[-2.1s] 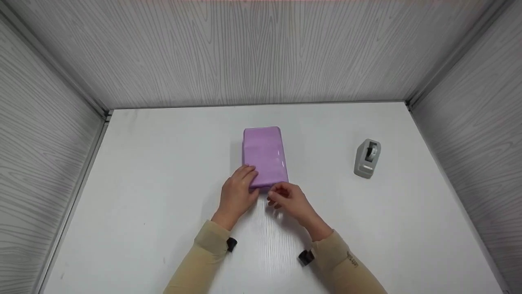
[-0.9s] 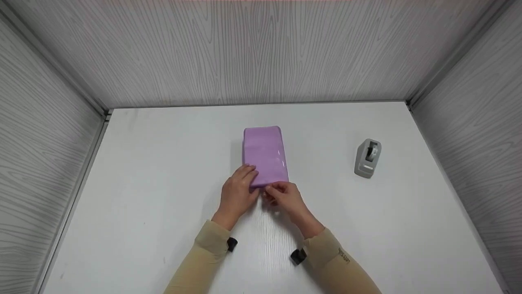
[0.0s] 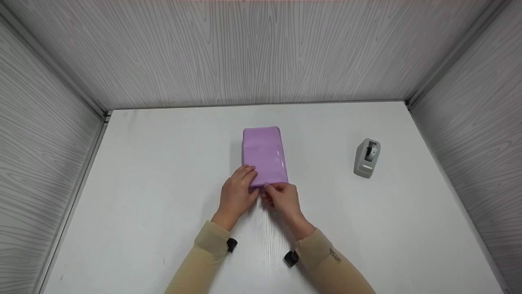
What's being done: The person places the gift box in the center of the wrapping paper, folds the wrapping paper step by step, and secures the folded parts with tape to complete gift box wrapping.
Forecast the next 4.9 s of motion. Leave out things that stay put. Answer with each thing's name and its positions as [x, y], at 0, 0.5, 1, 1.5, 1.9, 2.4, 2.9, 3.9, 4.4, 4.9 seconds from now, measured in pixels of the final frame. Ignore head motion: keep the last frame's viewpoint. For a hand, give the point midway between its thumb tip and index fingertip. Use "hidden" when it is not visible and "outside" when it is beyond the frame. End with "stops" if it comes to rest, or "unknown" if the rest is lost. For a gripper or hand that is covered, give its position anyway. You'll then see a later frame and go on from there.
left hand: [254, 176] [254, 176] [254, 176] [254, 176] [254, 176] [254, 177] [254, 177] [254, 177] [253, 172] [243, 162]
right hand: [261, 185] [261, 188] [261, 188] [261, 190] [261, 191] [267, 189] [273, 173] [271, 172] [280, 161] [279, 158]

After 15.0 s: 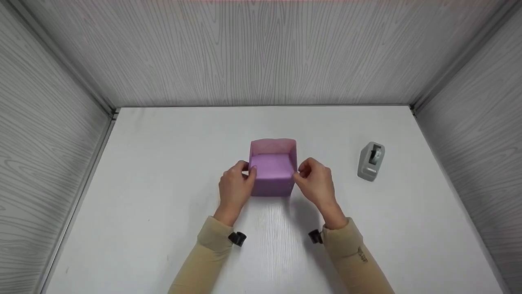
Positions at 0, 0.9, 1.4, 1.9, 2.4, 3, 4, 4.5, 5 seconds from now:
right hand: [296, 168] [295, 160] [295, 146] [292, 142] [294, 165] [288, 167] [269, 167] [267, 168] [286, 159]

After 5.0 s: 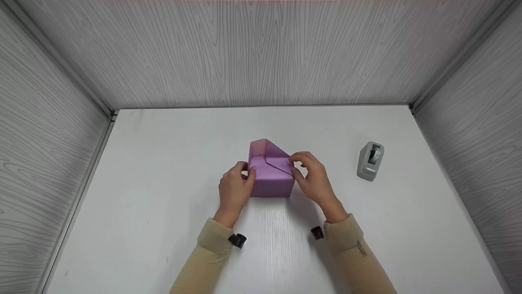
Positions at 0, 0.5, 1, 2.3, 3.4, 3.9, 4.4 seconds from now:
right hand: [286, 160] [284, 155] [280, 154] [281, 151] [277, 147] [274, 145] [266, 139]

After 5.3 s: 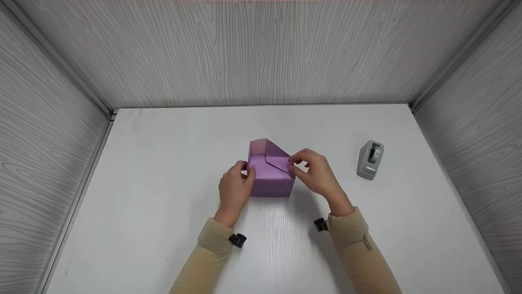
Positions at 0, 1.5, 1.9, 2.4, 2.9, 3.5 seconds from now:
left hand: [249, 163] [249, 162] [246, 167] [245, 161] [246, 155] [246, 146]
right hand: [286, 160] [275, 168] stops

